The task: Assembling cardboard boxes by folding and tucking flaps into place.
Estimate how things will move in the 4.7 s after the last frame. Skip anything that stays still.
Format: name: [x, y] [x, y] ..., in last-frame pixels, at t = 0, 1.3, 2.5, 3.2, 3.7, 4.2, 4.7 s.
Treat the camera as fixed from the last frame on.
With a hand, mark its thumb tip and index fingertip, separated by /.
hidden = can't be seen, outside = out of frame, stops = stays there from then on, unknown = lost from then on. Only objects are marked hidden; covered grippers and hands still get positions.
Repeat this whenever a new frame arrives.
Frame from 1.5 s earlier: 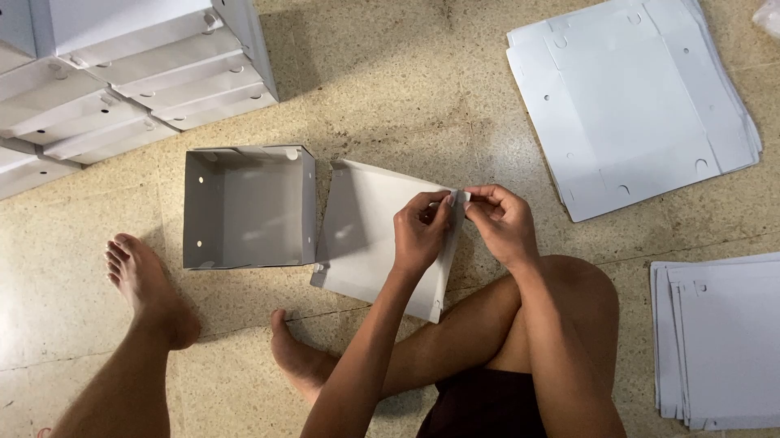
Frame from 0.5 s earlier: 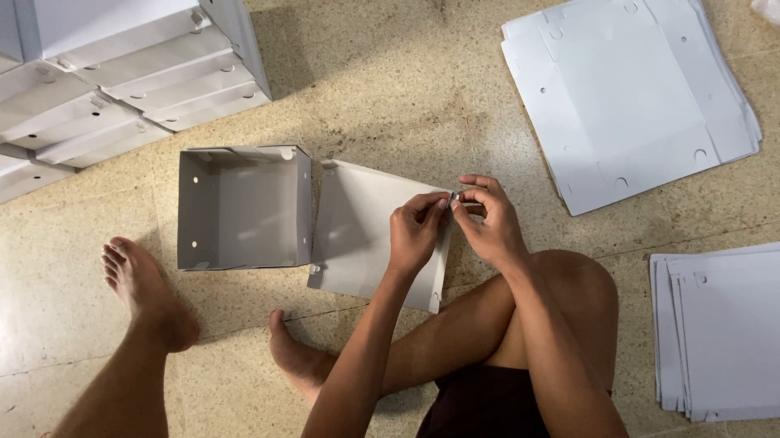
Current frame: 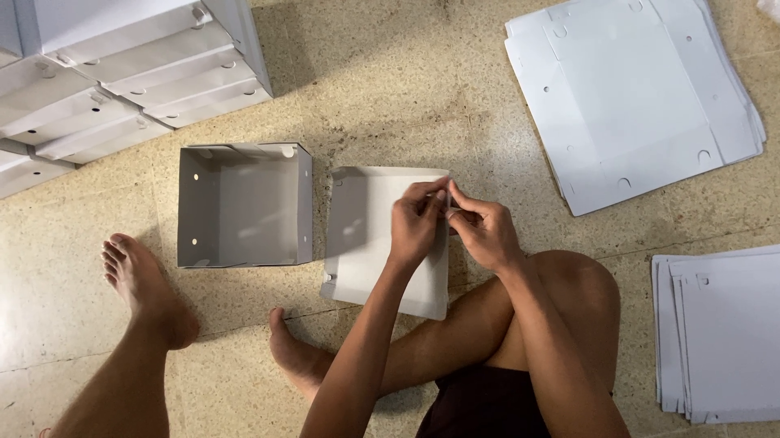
shallow white cardboard box lid: [385, 241] [393, 159] [375, 157] [418, 167] [421, 218] [408, 245] [418, 250]
left hand: [440, 195]/[445, 182] [431, 230]/[427, 215] [423, 221]/[429, 210] [363, 198]/[321, 170] [354, 218]/[344, 170] [337, 198]/[326, 169] [324, 187]/[349, 176]
right hand: [453, 213]/[451, 183] [436, 217]/[440, 220] [431, 225]/[431, 223] [494, 199]/[501, 159] [492, 178]/[495, 148] [479, 190]/[483, 162] [494, 179]/[487, 167]

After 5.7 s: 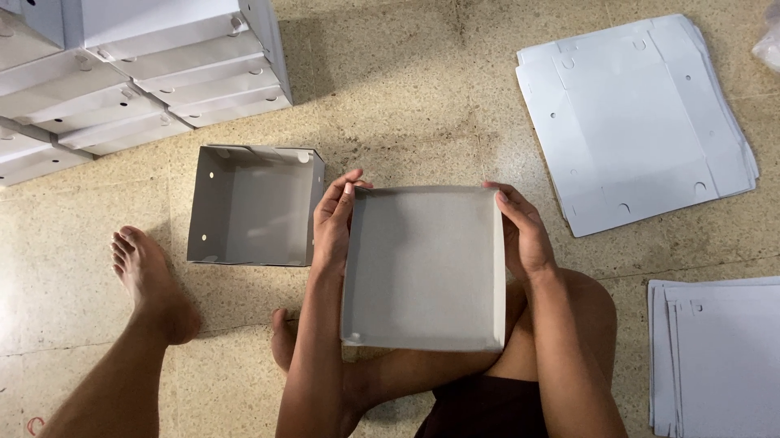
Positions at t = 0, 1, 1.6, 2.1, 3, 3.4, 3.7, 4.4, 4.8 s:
shallow white cardboard box lid: [424, 268] [406, 164] [404, 168] [388, 176] [372, 246] [382, 256] stops
left hand: [350, 187]/[358, 173] [456, 232]/[458, 209] [455, 231]/[457, 221] [449, 224]/[450, 215] [449, 202]/[439, 199] [446, 223]/[447, 216] [447, 225]/[446, 217] [444, 222]/[449, 218] [440, 224]/[447, 222]
right hand: [502, 197]/[491, 185] [462, 214]/[464, 217] [460, 216]/[458, 222] [456, 239]/[449, 221] [440, 237]/[444, 209] [460, 220]/[457, 218] [461, 219]/[457, 222] [458, 221]/[459, 222] [453, 223]/[455, 224]

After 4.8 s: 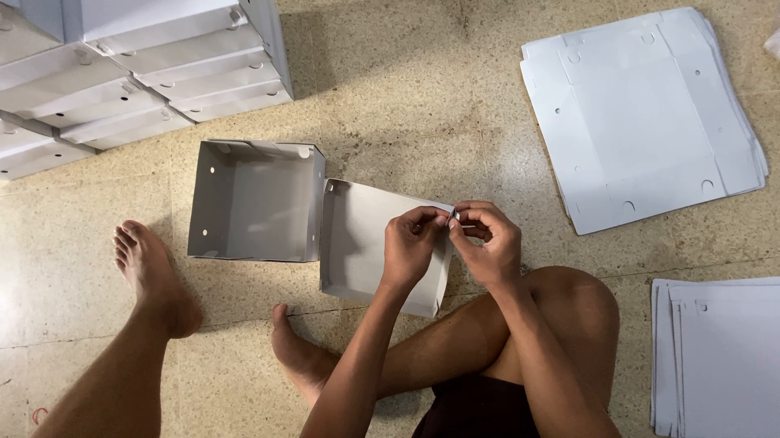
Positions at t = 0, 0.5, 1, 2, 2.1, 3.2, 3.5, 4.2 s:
shallow white cardboard box lid: [383, 247] [384, 246] [380, 247] [407, 195] [404, 199] [399, 203] [411, 200] [428, 185]
left hand: [442, 220]/[449, 218] [452, 221]/[452, 219] [449, 218]/[443, 207] [449, 250]/[455, 247] [449, 255]/[452, 250] [375, 249]/[351, 239] [373, 239]/[356, 218] [407, 248]/[379, 222]
right hand: [455, 220]/[457, 221] [458, 220]/[459, 219] [452, 224]/[450, 212] [478, 239]/[467, 214] [474, 243]/[466, 215] [450, 256]/[462, 217] [441, 262]/[462, 227] [470, 233]/[489, 202]

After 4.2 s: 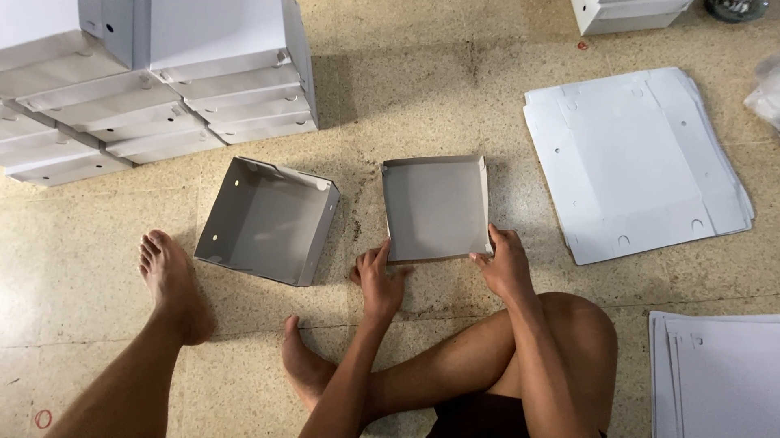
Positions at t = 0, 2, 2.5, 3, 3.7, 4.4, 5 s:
shallow white cardboard box lid: [436, 209] [465, 227] [528, 182] [508, 190] [477, 212] [396, 219] [407, 247]
deep cardboard box base with holes: [268, 221] [268, 221] [268, 221] [268, 221] [312, 231] [404, 268] [414, 261]
left hand: [414, 267]/[389, 241] outside unknown
right hand: [474, 255]/[492, 227] [522, 268]/[526, 238] [568, 236]/[581, 220] [549, 231]/[568, 209] [519, 255]/[521, 215] [442, 261]/[422, 235] [443, 316]/[480, 259]

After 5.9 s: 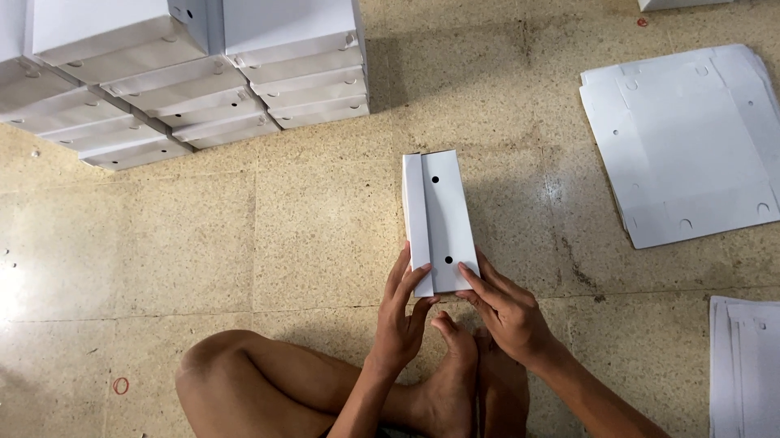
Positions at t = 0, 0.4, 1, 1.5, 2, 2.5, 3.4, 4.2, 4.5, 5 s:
shallow white cardboard box lid: [417, 225] [409, 223] [410, 259] [406, 232] [406, 233] [415, 289] [413, 278] [392, 334] [393, 338] [390, 242]
deep cardboard box base with holes: [450, 223] [445, 219] [447, 264] [443, 232] [439, 234] [448, 289] [448, 283] [423, 339] [424, 338] [429, 244]
left hand: [438, 298]/[432, 268] [430, 294]/[422, 266] [392, 292]/[405, 277] [405, 302]/[412, 267] [413, 304]/[413, 271] [414, 297]/[378, 244] [401, 299]/[389, 247] [393, 272]/[397, 248] [386, 283]/[389, 265] [407, 301]/[400, 280]
right hand: [466, 298]/[462, 267] [465, 292]/[463, 263] [464, 298]/[462, 241] [458, 301]/[447, 274] [447, 304]/[440, 276] [467, 312]/[476, 251] [479, 304]/[489, 246] [445, 287]/[436, 262] [442, 301]/[433, 274] [442, 309]/[438, 288]

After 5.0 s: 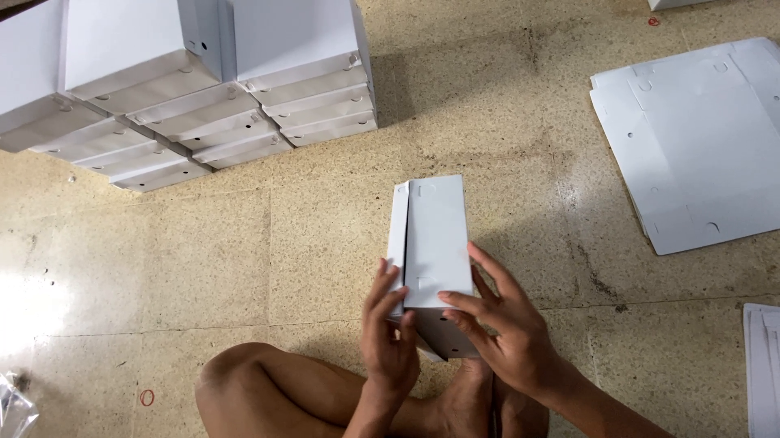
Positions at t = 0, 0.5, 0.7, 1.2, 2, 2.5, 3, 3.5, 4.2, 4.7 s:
shallow white cardboard box lid: [397, 253] [408, 257] [413, 268] [402, 306] [390, 305] [391, 283] [454, 279] outside [295, 18] [295, 18]
deep cardboard box base with holes: [439, 253] [461, 252] [474, 265] [441, 305] [439, 302] [447, 253] [484, 308] [370, 45] [305, 48] [305, 48]
left hand: [414, 311]/[407, 290] [426, 341]/[407, 297] [436, 320]/[412, 279] [401, 295]/[389, 267] [380, 308]/[375, 288] [461, 349]/[452, 295] [365, 317]/[354, 293] [371, 296]/[341, 281] [374, 300]/[341, 282] unknown
right hand: [450, 319]/[445, 298] [462, 333]/[485, 268] [456, 337]/[496, 262] [458, 307]/[459, 250] [454, 306]/[454, 271] [463, 323]/[475, 269] [509, 267]/[503, 253] [357, 12]/[367, 13] outside [623, 222]/[671, 201]

